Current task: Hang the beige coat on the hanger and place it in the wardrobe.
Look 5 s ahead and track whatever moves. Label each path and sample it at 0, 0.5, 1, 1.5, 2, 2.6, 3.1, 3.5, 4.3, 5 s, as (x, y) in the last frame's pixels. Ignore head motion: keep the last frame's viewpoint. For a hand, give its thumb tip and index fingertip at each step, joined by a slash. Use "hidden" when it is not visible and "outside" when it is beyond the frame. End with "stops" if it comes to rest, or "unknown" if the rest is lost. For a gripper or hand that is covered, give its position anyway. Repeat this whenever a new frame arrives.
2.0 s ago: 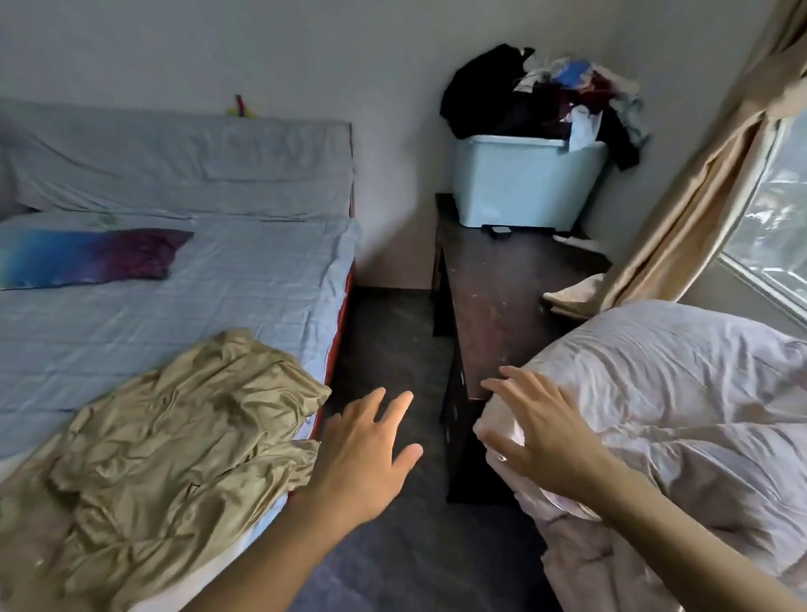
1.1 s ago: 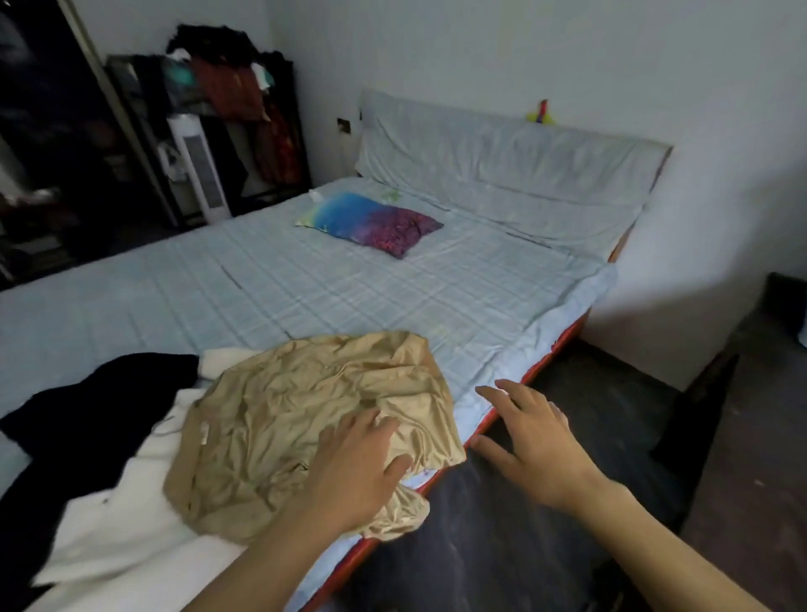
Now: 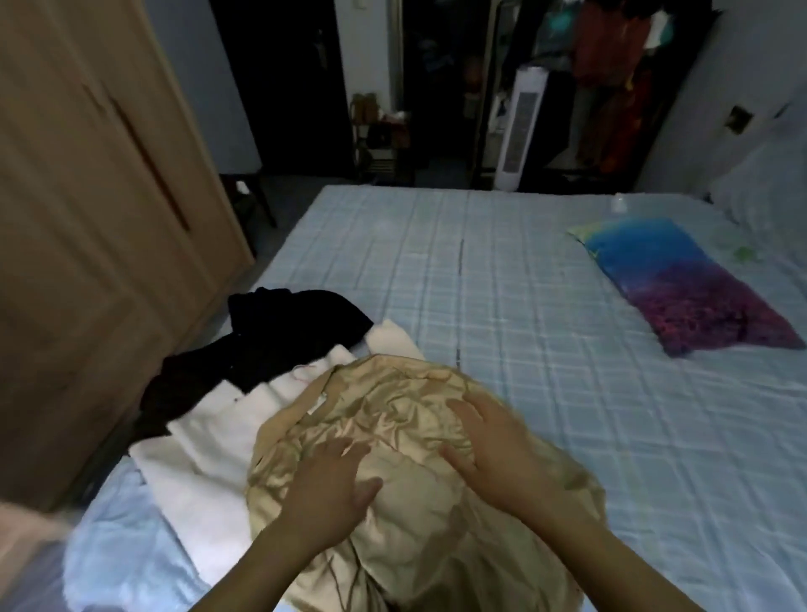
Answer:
beige satin coat on pink hanger: (416, 498) (416, 498) (416, 498) (378, 460) (393, 478) (393, 474) (373, 432) (365, 430) outside hidden
left hand: (380, 477)/(370, 442) (299, 435)/(285, 432) (280, 419)/(268, 420) (282, 421)/(274, 425) (307, 437)/(297, 447) (314, 444)/(308, 433) (281, 403)/(267, 385) (250, 402)/(226, 369) outside unknown
right hand: (436, 442)/(447, 397) (358, 397)/(362, 376) (342, 363)/(348, 359) (333, 383)/(319, 371) (349, 399)/(341, 395) (358, 384)/(351, 379) (353, 339)/(343, 334) (362, 317)/(352, 308) outside unknown

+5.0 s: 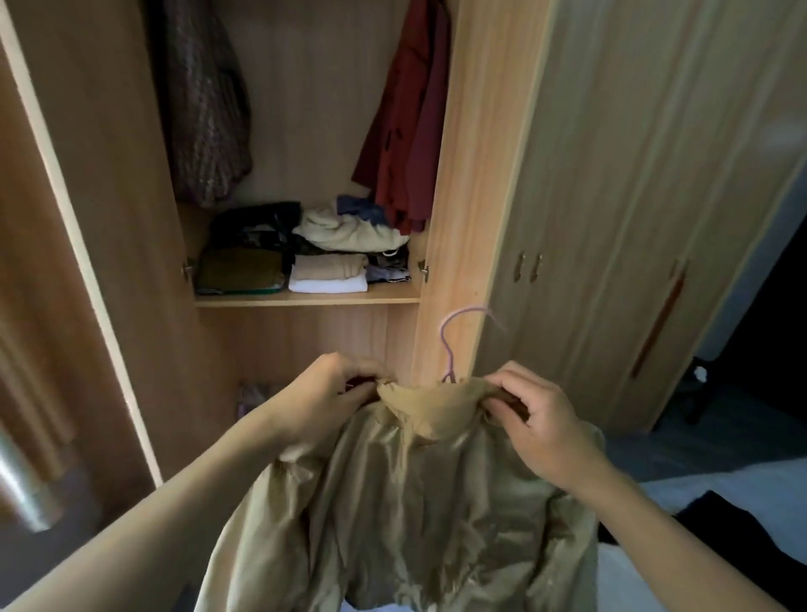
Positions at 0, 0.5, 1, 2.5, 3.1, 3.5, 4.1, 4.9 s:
beige satin coat on pink hanger: (416, 505) (410, 368) (380, 308) (335, 148) (294, 120) (260, 90) (243, 54) (195, 21)
left hand: (378, 385)/(398, 394) (359, 302)/(370, 294) (331, 266)/(336, 256) (283, 94)/(281, 92) (244, 51)/(239, 48) (212, 14)/(207, 7) outside outside
right hand: (483, 398)/(476, 397) (435, 311)/(435, 309) (395, 265)/(394, 261) (362, 121)/(359, 112) (320, 83)/(318, 75) (287, 47)/(284, 41) (263, 4)/outside outside

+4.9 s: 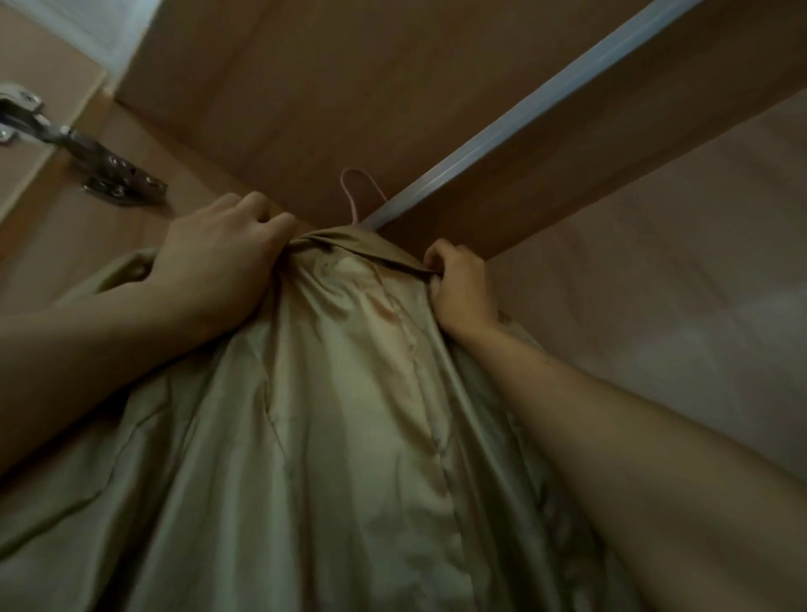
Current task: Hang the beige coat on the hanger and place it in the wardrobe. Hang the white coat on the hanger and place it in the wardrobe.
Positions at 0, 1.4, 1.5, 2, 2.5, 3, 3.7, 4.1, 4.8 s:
beige satin coat on pink hanger: (347, 442) outside outside outside outside outside hidden hidden hidden
left hand: (265, 253)/(268, 240) outside outside unknown
right hand: (441, 278)/(423, 265) outside/(429, 564) outside outside unknown

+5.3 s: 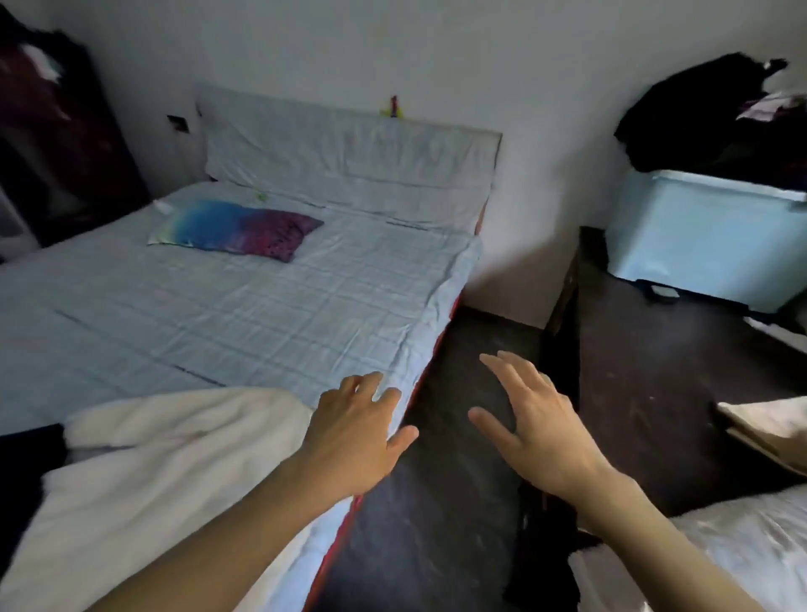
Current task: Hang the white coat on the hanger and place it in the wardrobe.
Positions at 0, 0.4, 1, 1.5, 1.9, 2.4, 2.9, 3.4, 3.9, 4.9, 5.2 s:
white fluffy coat on purple hanger: (158, 486) (158, 486) (158, 486) (158, 486) (158, 486) (259, 436) (260, 434) (272, 366) (236, 211) (202, 189) (240, 192)
left hand: (417, 424)/(399, 389) (355, 377)/(329, 360) (278, 371)/(269, 359) (280, 392)/(279, 383) (293, 407)/(298, 395) (283, 428)/(288, 416) (274, 429)/(284, 415) (262, 362)/(266, 355) (217, 227)/(207, 213) (154, 183)/(153, 164) (196, 172)/(190, 160)
right hand: (471, 409)/(483, 350) (406, 364)/(401, 325) (336, 357)/(340, 332) (321, 404)/(336, 389) (310, 441)/(333, 439) (308, 458)/(326, 452) (310, 454)/(323, 449) (315, 385)/(323, 381) (300, 248)/(302, 232) (190, 109)/(195, 124) (209, 102)/(213, 118)

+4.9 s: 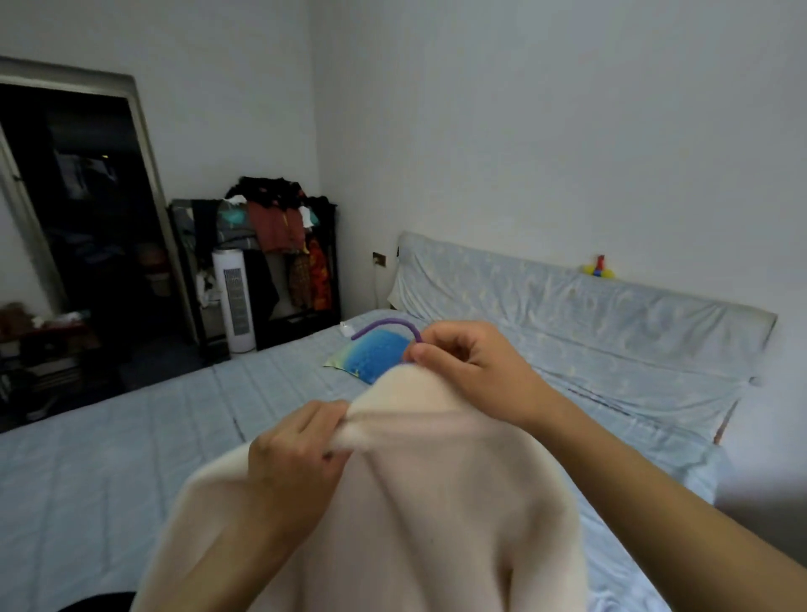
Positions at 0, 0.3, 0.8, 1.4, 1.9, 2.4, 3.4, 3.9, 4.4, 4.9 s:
white fluffy coat on purple hanger: (403, 511) (454, 522) (490, 556) outside outside outside hidden hidden hidden hidden
left hand: (341, 436)/(348, 408) (397, 440)/(394, 412) (379, 459)/(371, 465) outside/(147, 591) outside outside unknown
right hand: (414, 351)/(414, 369) (437, 335)/(438, 360) (465, 330)/(465, 353) (336, 372)/(329, 404) (120, 462)/(112, 501) (73, 593)/(80, 507) unknown

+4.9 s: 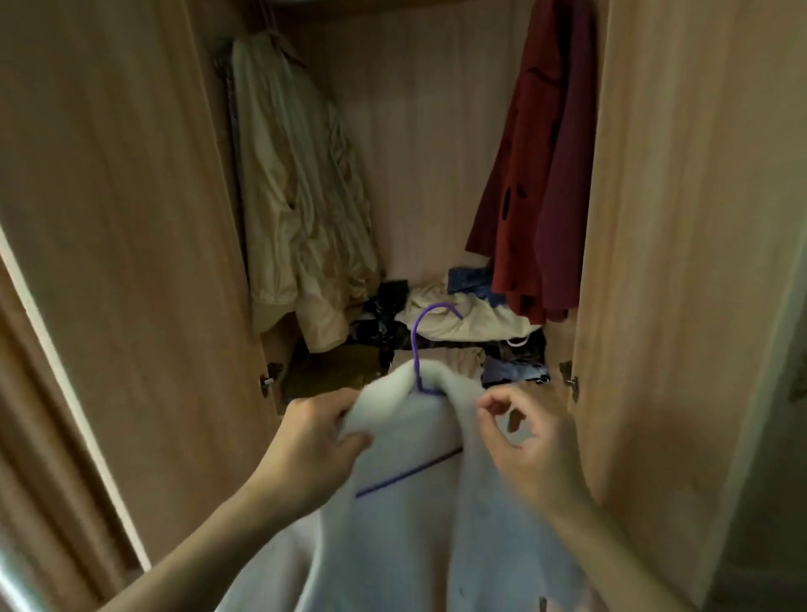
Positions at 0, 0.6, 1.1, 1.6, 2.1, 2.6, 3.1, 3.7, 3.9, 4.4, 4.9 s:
white fluffy coat on purple hanger: (410, 511) (340, 392) (382, 320) (411, 201) (366, 167) (343, 135) (323, 99) (305, 142) (305, 157) stops
left hand: (370, 432)/(378, 410) (295, 337)/(299, 309) (332, 284)/(341, 250) (357, 160)/(354, 129) (312, 103)/(309, 73) (288, 63)/(296, 39) (274, 14)/outside (282, 84)/(275, 61) (291, 122)/(276, 91) (292, 128)/(277, 93) (321, 211)/(311, 167)
right hand: (481, 408)/(480, 401) (404, 340)/(402, 315) (431, 278)/(430, 257) (430, 155)/(434, 138) (372, 107)/(375, 92) (345, 77)/(348, 59) (324, 33)/(326, 19) (315, 86)/(317, 65) (313, 120)/(317, 101) (309, 158)/(311, 140) (330, 192)/(329, 178)

